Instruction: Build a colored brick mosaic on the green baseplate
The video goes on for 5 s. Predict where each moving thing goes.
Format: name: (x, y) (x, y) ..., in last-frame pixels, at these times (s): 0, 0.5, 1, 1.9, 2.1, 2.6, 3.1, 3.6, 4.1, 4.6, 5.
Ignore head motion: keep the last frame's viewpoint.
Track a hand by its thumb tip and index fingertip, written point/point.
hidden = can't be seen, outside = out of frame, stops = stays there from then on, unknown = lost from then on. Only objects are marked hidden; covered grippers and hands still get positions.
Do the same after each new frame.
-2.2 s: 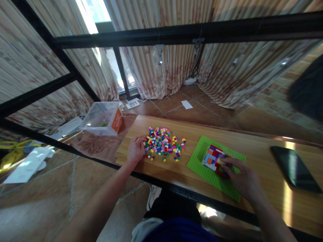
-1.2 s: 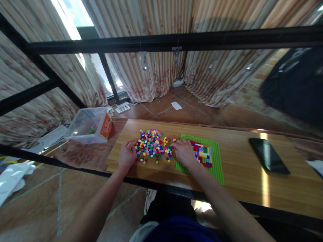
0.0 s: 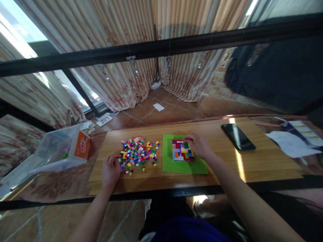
small orange brick: hidden hidden hidden hidden hidden hidden (184, 150) (184, 143) stops
right hand: (188, 140)/(184, 141) (185, 141)/(181, 142) (184, 143)/(180, 144) (165, 149)/(161, 152) (158, 155)/(157, 156) (158, 153)/(156, 153) (185, 152)/(182, 150) (187, 144)/(183, 145) (186, 144)/(183, 146) stops

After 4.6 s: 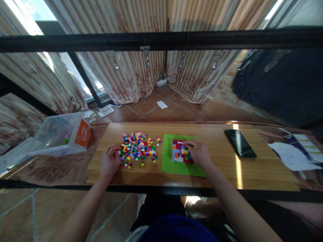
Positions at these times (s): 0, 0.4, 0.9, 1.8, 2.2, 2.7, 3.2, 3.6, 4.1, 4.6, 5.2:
small green brick: hidden hidden hidden hidden hidden hidden hidden (174, 148) (189, 143) (187, 141) hidden
right hand: (186, 144)/(182, 146) (186, 146)/(182, 146) (190, 144)/(185, 144) (184, 142)/(182, 142) (186, 142)/(183, 140) (158, 155)/(156, 155) (156, 150)/(153, 150) (175, 148)/(173, 145) (190, 145)/(187, 140) (187, 144)/(181, 135) (188, 145)/(183, 138)

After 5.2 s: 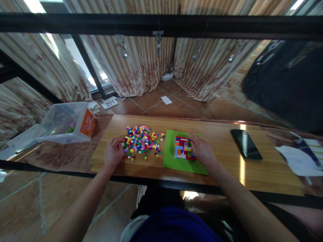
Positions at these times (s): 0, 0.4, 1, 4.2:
right hand: (192, 141)/(187, 134) (193, 136)/(191, 134) (187, 137)/(185, 139) (186, 134)/(184, 139)

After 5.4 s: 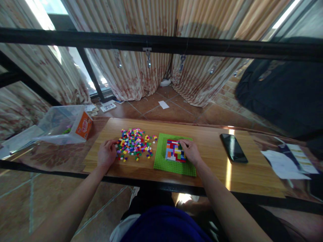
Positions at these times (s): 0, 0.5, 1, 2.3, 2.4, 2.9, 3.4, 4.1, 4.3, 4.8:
right hand: (181, 142)/(177, 143) (182, 140)/(177, 143) (179, 142)/(176, 144) (148, 165)/(146, 166) (145, 166)/(144, 168) (146, 151)/(145, 152) (150, 148)/(149, 148) (145, 148)/(146, 148) (144, 148)/(145, 149) (163, 153)/(160, 151)

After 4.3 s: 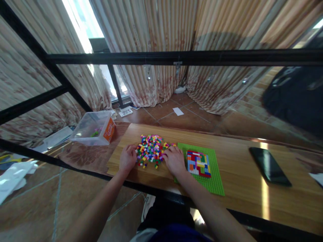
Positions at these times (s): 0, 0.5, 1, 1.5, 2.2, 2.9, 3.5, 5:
small pink brick: hidden (186, 160) (209, 156) (204, 155) (199, 157) (201, 157) (199, 158) hidden
right hand: (163, 154)/(164, 156) (186, 162)/(182, 159) (211, 158)/(208, 156) (207, 159)/(203, 158) (201, 159)/(198, 159) (204, 158)/(201, 159) (201, 157)/(200, 159) (188, 160)/(186, 156)

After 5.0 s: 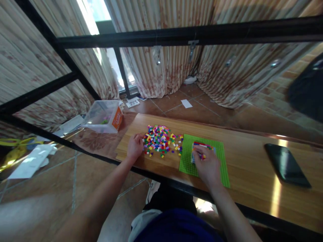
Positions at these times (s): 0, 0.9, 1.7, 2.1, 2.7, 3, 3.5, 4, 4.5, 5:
small lavender brick: hidden hidden hidden hidden (170, 145) (182, 150) (189, 161) (192, 182) (199, 192) (182, 170)
small yellow-green brick: hidden hidden hidden hidden hidden (184, 149) (193, 161) (194, 179) (200, 188) (218, 154)
left hand: (141, 139)/(144, 139) (139, 141)/(144, 140) (139, 140)/(143, 139) (140, 140)/(144, 140) (140, 139)/(143, 139) (140, 138)/(141, 137) (182, 155)/(187, 158) (196, 177)/(194, 178) (206, 188)/(200, 190) (187, 165)/(183, 166)
right hand: (194, 151)/(193, 148) (164, 156)/(158, 156) (148, 147)/(147, 148) (147, 149)/(146, 149) (170, 144)/(168, 145) (180, 152)/(184, 150) (188, 162)/(190, 158) (197, 182)/(194, 182) (201, 189)/(197, 192) (219, 155)/(216, 155)

